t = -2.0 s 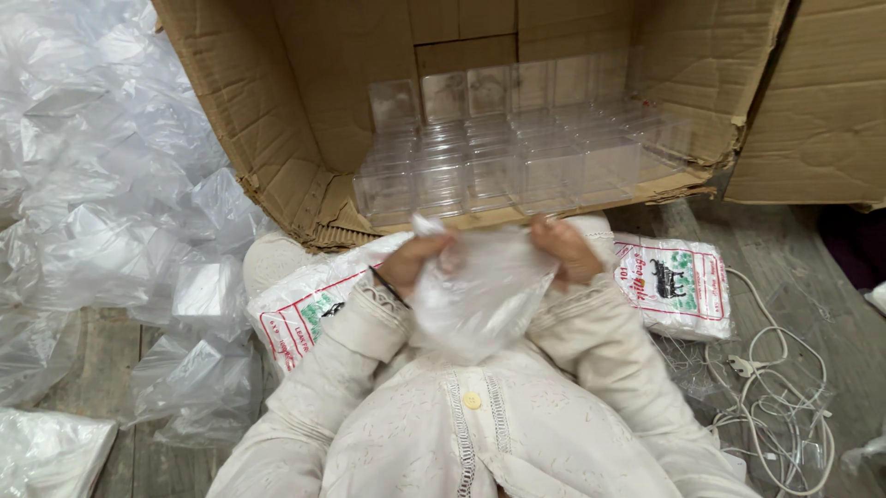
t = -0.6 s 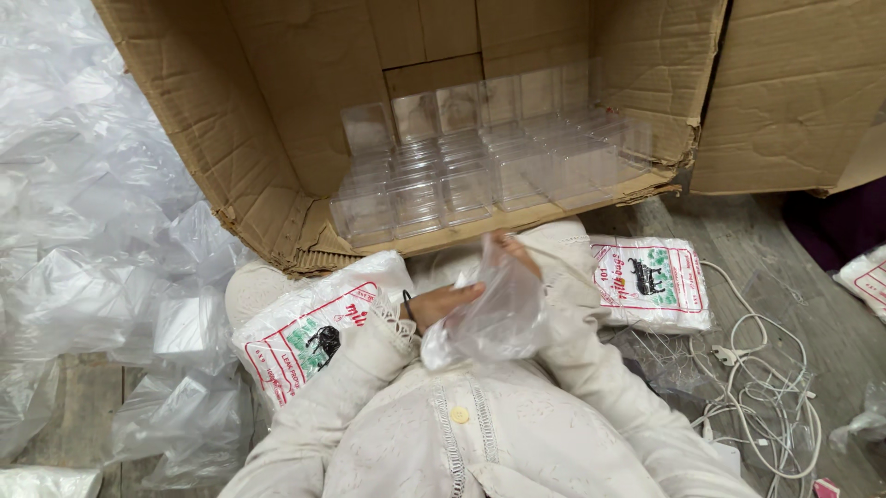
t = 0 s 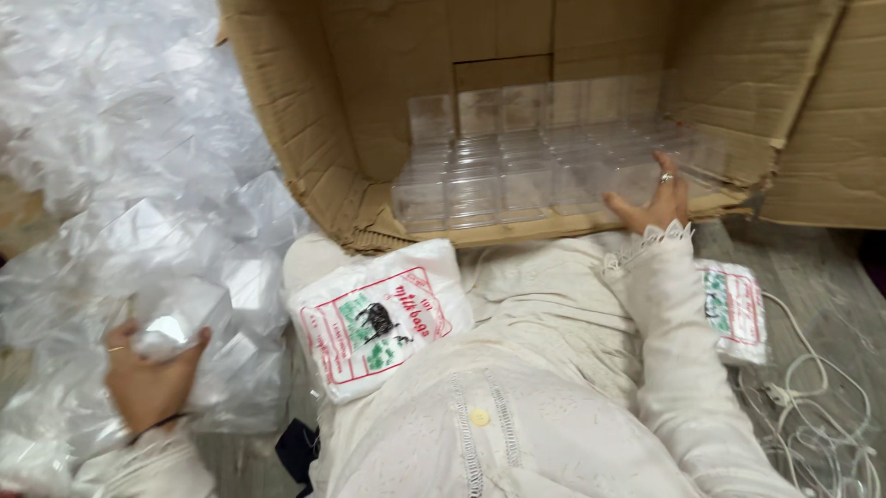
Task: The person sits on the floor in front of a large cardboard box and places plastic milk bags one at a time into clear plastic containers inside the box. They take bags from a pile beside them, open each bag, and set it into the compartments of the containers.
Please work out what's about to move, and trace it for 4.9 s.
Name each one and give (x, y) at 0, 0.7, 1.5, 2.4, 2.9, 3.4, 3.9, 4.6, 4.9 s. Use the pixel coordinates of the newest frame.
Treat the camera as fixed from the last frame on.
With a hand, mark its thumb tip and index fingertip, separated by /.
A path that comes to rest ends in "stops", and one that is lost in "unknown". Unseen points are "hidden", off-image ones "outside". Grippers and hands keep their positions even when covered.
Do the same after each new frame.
bunch of thin plastic bags: (159, 346) (321, 252) (398, 242) (436, 263) (437, 232) (481, 279) (312, 365) (207, 218) (380, 149)
clear plastic bag: hidden hidden (453, 281) (473, 294) (482, 271) (481, 225) (346, 321) hidden hidden
clear plastic container: hidden hidden hidden hidden hidden (488, 241) (346, 316) hidden hidden
left hand: (208, 335)/(139, 327) (349, 220)/(355, 204) (442, 221)/(439, 233) (479, 247)/(474, 266) (464, 212)/(475, 204) (490, 231)/(494, 226) (314, 318)/(318, 311) (249, 216)/(245, 216) (428, 128)/(397, 138)
right hand: (605, 198)/(657, 154) (437, 246)/(434, 200) (460, 230)/(453, 231) (506, 236)/(499, 249) (551, 217)/(552, 214) (545, 214)/(535, 215) (422, 221)/(424, 218) (592, 132)/(601, 122) (631, 98)/(665, 75)

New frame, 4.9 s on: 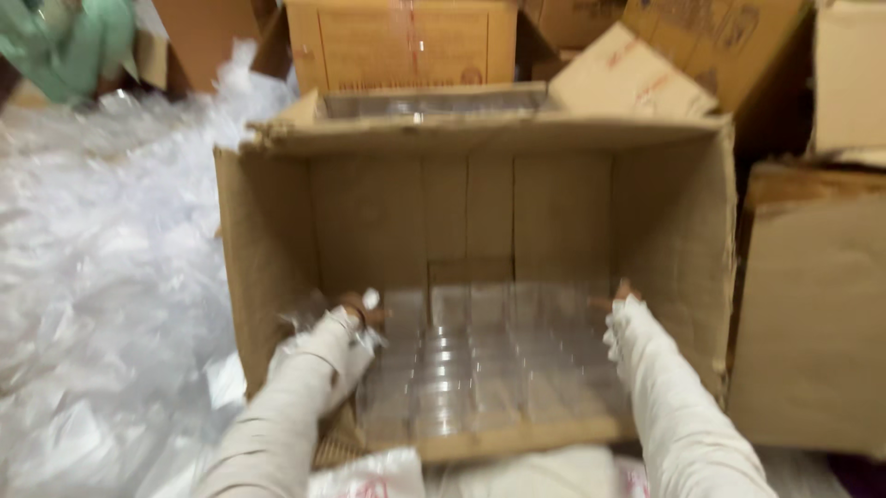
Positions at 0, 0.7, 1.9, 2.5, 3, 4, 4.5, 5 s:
bunch of thin plastic bags: (353, 332) (373, 342) (339, 355) (303, 422) (294, 430) outside (348, 474) (358, 465)
row of clear plastic containers: (496, 304) (501, 315) (520, 290) (544, 409) stops
left hand: (401, 315)/(371, 319) (420, 325)/(387, 320) (380, 319)/(345, 300) (388, 428)/(338, 404) (333, 436)/(304, 429) outside/(206, 482) (368, 448)/(371, 442) (383, 442)/(384, 446)
right hand: (586, 295)/(613, 277) (595, 283)/(620, 290) (647, 306)/(685, 253) (643, 394)/(679, 344) (489, 465)/(506, 434) outside/(401, 465) (405, 469)/(401, 444) (418, 449)/(415, 452)

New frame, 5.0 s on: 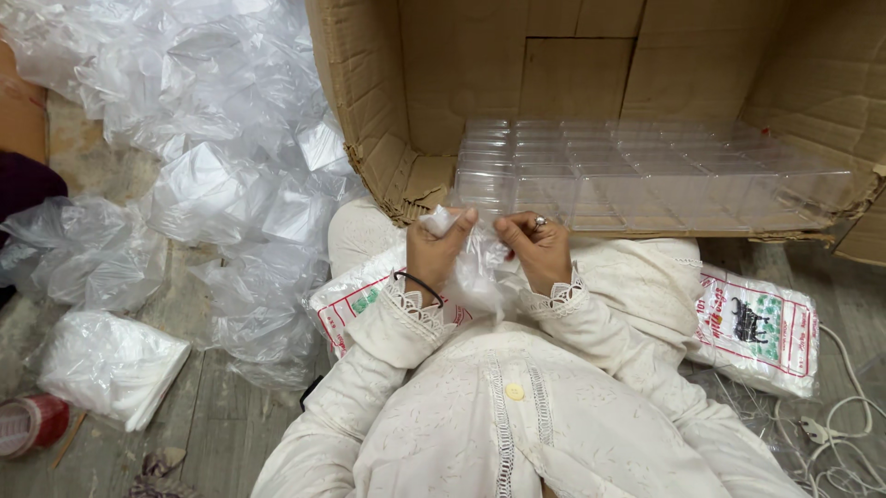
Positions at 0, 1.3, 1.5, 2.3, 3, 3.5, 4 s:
bunch of thin plastic bags: (446, 232) (392, 276) (423, 221) (370, 307) (325, 265) (363, 232) (416, 226)
clear plastic bag: (480, 270) (455, 310) (471, 259) (398, 288) (305, 196) (283, 194) hidden
clear plastic bag: hidden hidden hidden hidden hidden (404, 268) (456, 259)
clear plastic container: hidden hidden hidden (393, 279) (303, 189) (283, 194) hidden
left hand: (470, 215)/(470, 220) (406, 265)/(419, 274) (444, 198)/(450, 194) (358, 255)/(355, 247) (287, 176)/(294, 209) (366, 199)/(372, 184) (453, 206)/(431, 214)
right hand: (502, 225)/(498, 229) (517, 254)/(506, 253) (518, 201)/(520, 184) (420, 245)/(420, 254) (387, 237)/(394, 236) (409, 212)/(404, 214) (472, 202)/(463, 201)

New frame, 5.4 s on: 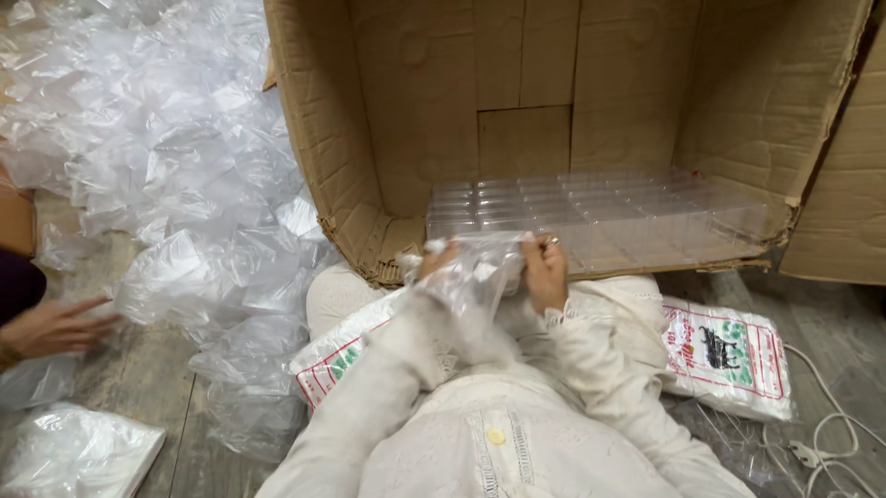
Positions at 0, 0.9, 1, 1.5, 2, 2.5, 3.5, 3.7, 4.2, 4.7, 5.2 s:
bunch of thin plastic bags: (432, 266) (323, 316) (299, 301) (331, 272) (391, 272) (448, 279) (513, 337) (451, 343) (276, 246) (390, 271) (427, 270)
clear plastic bag: (482, 284) (293, 234) (263, 217) hidden hidden hidden hidden hidden hidden hidden hidden
clear plastic bag: hidden hidden hidden hidden (445, 315) (495, 330) (566, 285) (494, 248) (236, 197) hidden hidden
clear plastic bag: hidden hidden hidden hidden hidden hidden hidden hidden hidden (424, 288) (465, 305)
clear plastic container: hidden (291, 230) (257, 209) hidden hidden hidden hidden hidden hidden hidden hidden
clear plastic container: hidden hidden hidden hidden hidden hidden (563, 285) (488, 249) (236, 197) hidden hidden
left hand: (471, 260)/(468, 264) (280, 240)/(299, 268) (250, 209)/(259, 253) (335, 238)/(327, 228) (425, 265)/(429, 274) (471, 263)/(479, 270) (535, 310)/(508, 309) (463, 282)/(446, 298) (258, 191)/(269, 215) (403, 241)/(411, 233) (450, 251)/(445, 270)
right hand: (528, 239)/(525, 251) (386, 292)/(391, 297) (396, 295)/(402, 299) (369, 277)/(365, 240) (457, 252)/(455, 262) (552, 279)/(543, 272) (565, 249)/(563, 260) (486, 247)/(486, 258) (452, 260)/(457, 266) (478, 213)/(474, 216) (479, 253)/(473, 265)

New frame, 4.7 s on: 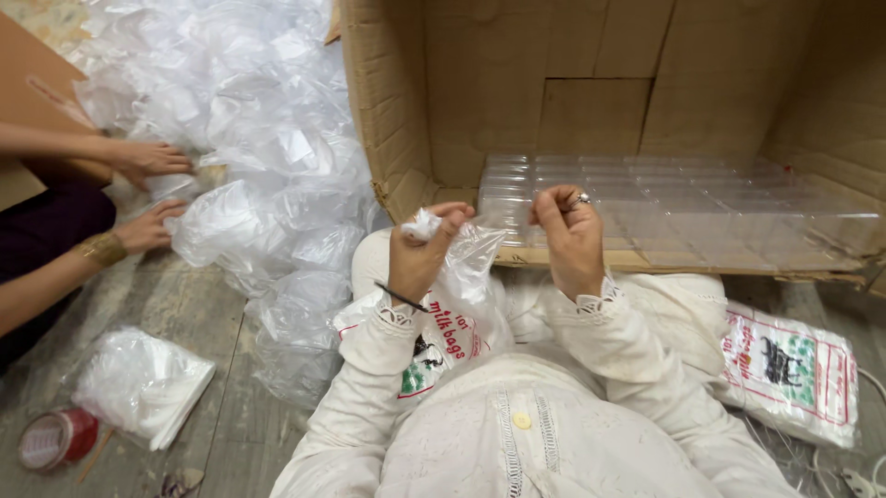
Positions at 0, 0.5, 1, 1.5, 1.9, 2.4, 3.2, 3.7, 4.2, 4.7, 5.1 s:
bunch of thin plastic bags: (440, 242) (477, 244) (519, 264) (602, 262) (590, 312) (522, 365) (259, 203) (504, 235) (511, 246) (482, 265) (573, 276)
clear plastic bag: (473, 263) (513, 285) (547, 300) (641, 271) (649, 249) (604, 336) (279, 185) hidden hidden hidden hidden
clear plastic bag: hidden hidden hidden hidden hidden hidden hidden (529, 287) (541, 297) (525, 324) (609, 260)
clear plastic container: hidden hidden hidden (658, 235) (651, 264) (608, 332) (280, 185) hidden hidden hidden hidden
left hand: (458, 212)/(465, 204) (504, 228)/(496, 247) (549, 246)/(539, 261) (631, 216)/(632, 217) (618, 239)/(621, 244) (574, 316)/(570, 346) (280, 207)/(229, 171) (529, 210)/(532, 192) (540, 240)/(535, 241) (516, 266)/(528, 270) (583, 213)/(582, 214)
right hand: (540, 191)/(534, 193) (534, 233)/(526, 245) (579, 240)/(570, 256) (712, 219)/(719, 208) (676, 266)/(670, 270) (586, 295)/(573, 295) (690, 239)/(759, 209) (536, 247)/(539, 225) (576, 234)/(571, 250) (606, 285)/(600, 280) (656, 214)/(658, 212)

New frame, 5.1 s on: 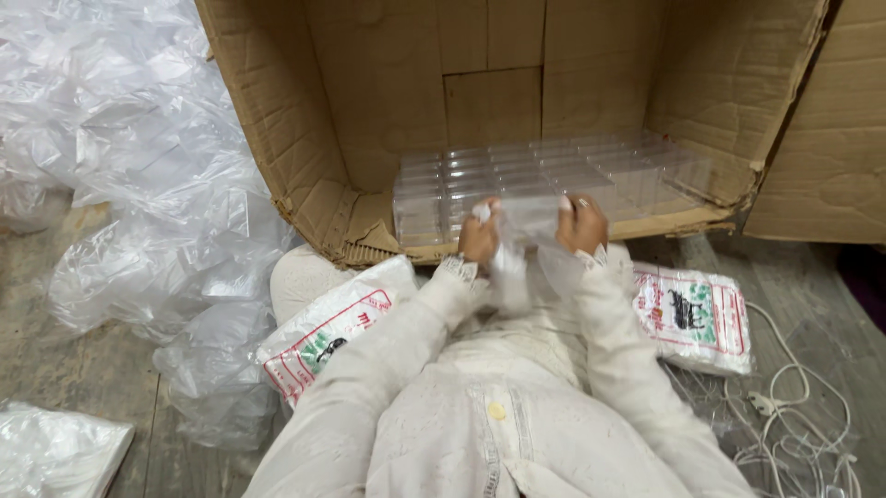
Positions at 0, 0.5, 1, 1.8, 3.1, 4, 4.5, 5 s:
bunch of thin plastic bags: (501, 263) (512, 277) (565, 298) (140, 223) (438, 261) (540, 315) (358, 313) (259, 242)
clear plastic bag: (530, 242) (519, 207) (602, 243) (163, 145) hidden hidden hidden hidden
clear plastic bag: hidden hidden hidden hidden (472, 299) (583, 255) (386, 208) hidden
clear plastic container: (533, 219) (528, 221) (607, 261) (158, 154) hidden hidden hidden hidden
clear plastic container: hidden hidden hidden hidden hidden (581, 263) (388, 215) hidden
left hand: (501, 202)/(500, 202) (510, 222)/(508, 231) (587, 268)/(568, 272) (201, 176)/(171, 190) (468, 239)/(472, 251) (568, 240)/(568, 258) (323, 234)/(352, 249) (237, 191)/(250, 184)
right hand: (563, 193)/(565, 191) (562, 199)/(560, 211) (621, 244)/(613, 249) (459, 250)/(461, 243) (511, 233)/(501, 249) (620, 240)/(615, 252) (432, 248)/(443, 256) (395, 237)/(400, 240)

